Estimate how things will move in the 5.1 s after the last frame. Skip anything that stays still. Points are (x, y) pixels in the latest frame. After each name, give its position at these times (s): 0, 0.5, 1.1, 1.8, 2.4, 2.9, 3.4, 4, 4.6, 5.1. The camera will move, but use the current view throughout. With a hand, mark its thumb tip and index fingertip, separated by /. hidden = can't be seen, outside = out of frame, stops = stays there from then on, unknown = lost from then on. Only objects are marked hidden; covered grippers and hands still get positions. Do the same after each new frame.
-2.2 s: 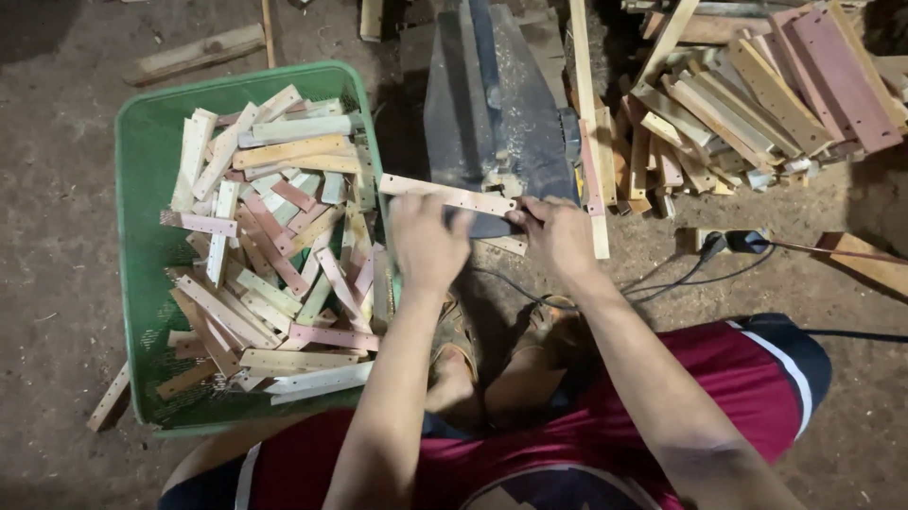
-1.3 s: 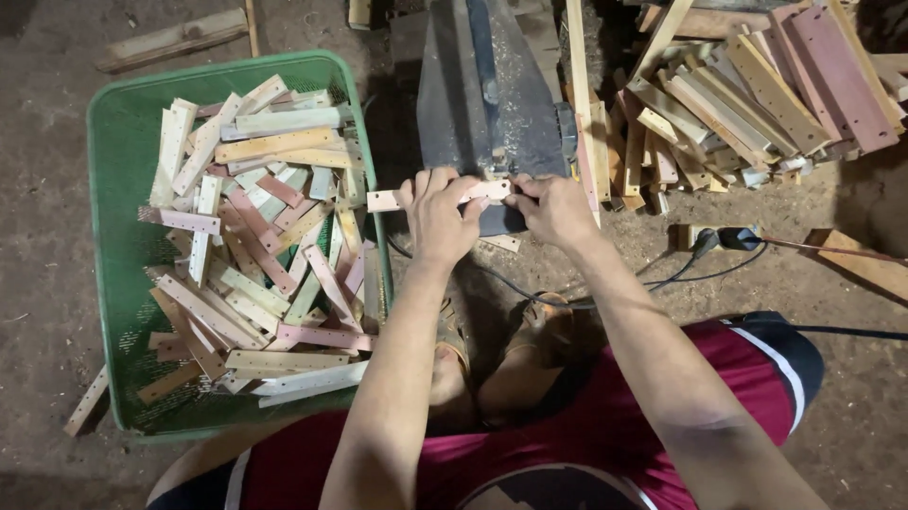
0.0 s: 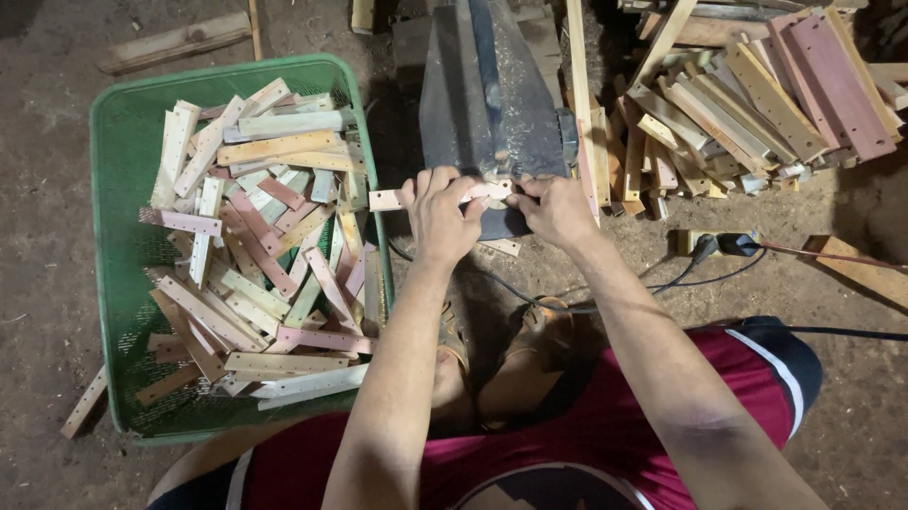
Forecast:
pale pink wooden slat with holes: (440, 195) (440, 194) (439, 192) (440, 191) (528, 193) (900, 46) hidden hidden hidden hidden
pink wooden slat with holes: (331, 289) (331, 289) (331, 289) (331, 289) (331, 289) (331, 289) (331, 289) (331, 289) (317, 276) (449, 250)
left hand: (484, 201)/(478, 187) (483, 200)/(475, 186) (482, 198)/(476, 183) (482, 199)/(475, 183) (587, 220)/(588, 193) outside (675, 255)/(678, 230) (269, 316)/(277, 314) (320, 304)/(302, 287) (471, 262)/(466, 235)
right hand: (515, 207)/(515, 192) (516, 204)/(518, 190) (516, 204)/(519, 193) (517, 201)/(520, 191) (597, 218)/(601, 201) (894, 99)/(903, 106) (719, 155)/(705, 187) (334, 280)/(333, 272) (320, 288)/(330, 282) (529, 245)/(533, 226)

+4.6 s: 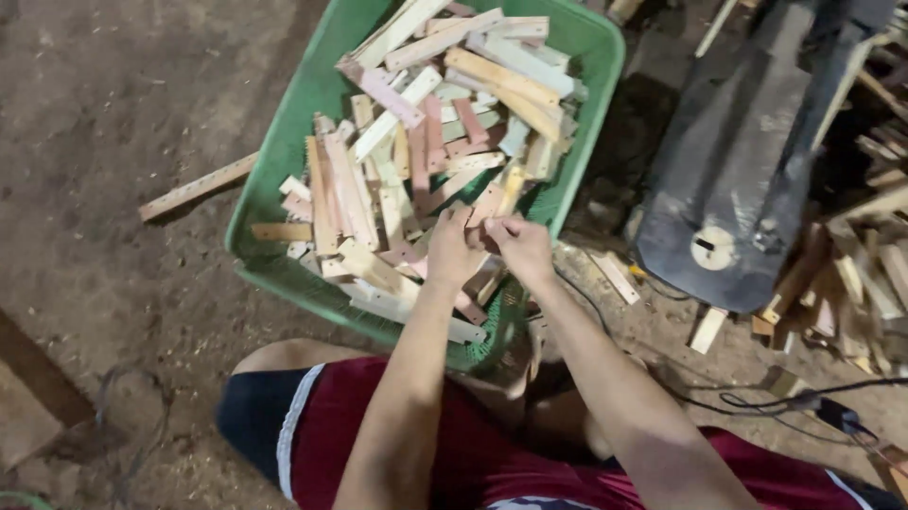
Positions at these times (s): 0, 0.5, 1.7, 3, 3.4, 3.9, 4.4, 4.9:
pink wooden slat with holes: (484, 213) (652, 267) (658, 229) (660, 225) (663, 224) (662, 222) (664, 220) (661, 248)
left hand: (483, 240)/(474, 215) (681, 292)/(690, 265) (713, 261)/(727, 246) (716, 255)/(729, 242) (714, 252)/(727, 239) (714, 250)/(727, 238) (713, 249)/(727, 235) (703, 270)/(710, 256)
right hand: (489, 226)/(494, 225) (730, 307)/(745, 292) (720, 274)/(726, 260) (722, 272)/(728, 261) (728, 276)/(735, 268) (727, 269)/(733, 263) (729, 269)/(734, 264) (742, 291)/(747, 279)

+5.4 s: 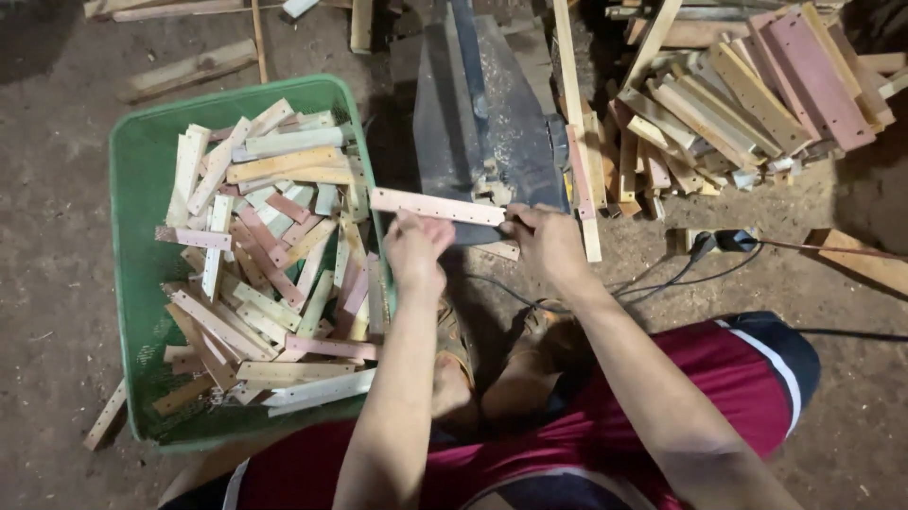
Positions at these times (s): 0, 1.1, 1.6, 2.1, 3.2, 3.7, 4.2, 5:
pink wooden slat with holes: (437, 207) (432, 206) (431, 206) (432, 204) (434, 200) (486, 231) outside hidden
left hand: (404, 210)/(412, 209) (470, 214)/(468, 198) (468, 211)/(466, 197) (467, 209)/(467, 195) (470, 206)/(466, 192) (521, 246)/(520, 224) (883, 116)/outside (453, 284)/(449, 272)
right hand: (501, 231)/(502, 218) (504, 213)/(504, 198) (504, 212)/(503, 197) (503, 211)/(505, 197) (506, 203)/(512, 193) (532, 247)/(537, 228) (861, 93)/(864, 104) (456, 264)/(455, 261)

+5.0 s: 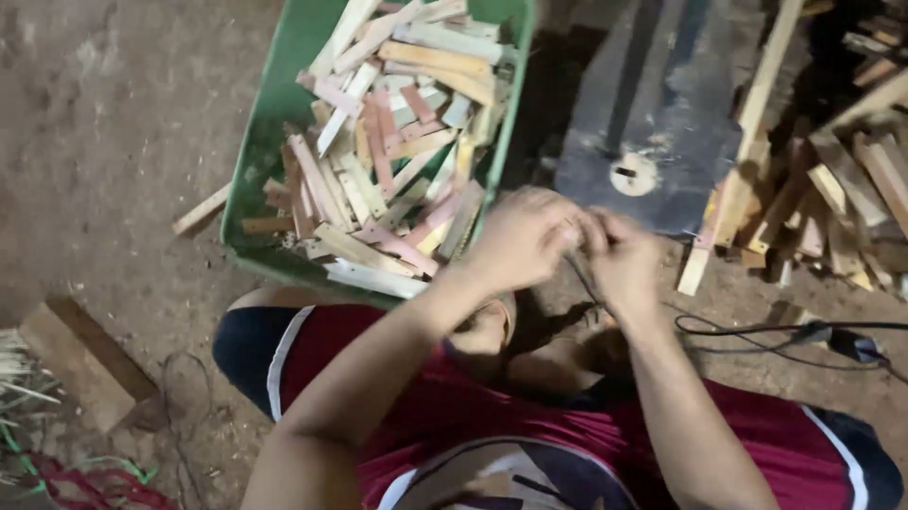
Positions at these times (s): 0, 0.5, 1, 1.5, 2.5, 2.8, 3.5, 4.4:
cream wooden slat with holes: hidden hidden hidden (478, 175) (579, 170) (578, 166) stops
left hand: (574, 233)/(574, 219) (410, 183)/(402, 169) (395, 177)/(391, 174) (484, 178)/(478, 198) (614, 190)/(617, 172) (612, 185)/(616, 169) (610, 183)/(617, 168) (604, 181)/(621, 164)
right hand: (582, 216)/(581, 213) (423, 210)/(425, 198) (416, 190)/(419, 180) (540, 225)/(544, 206) (638, 201)/(646, 189) (640, 196)/(648, 184) (636, 196)/(649, 180) (642, 187)/(652, 188)

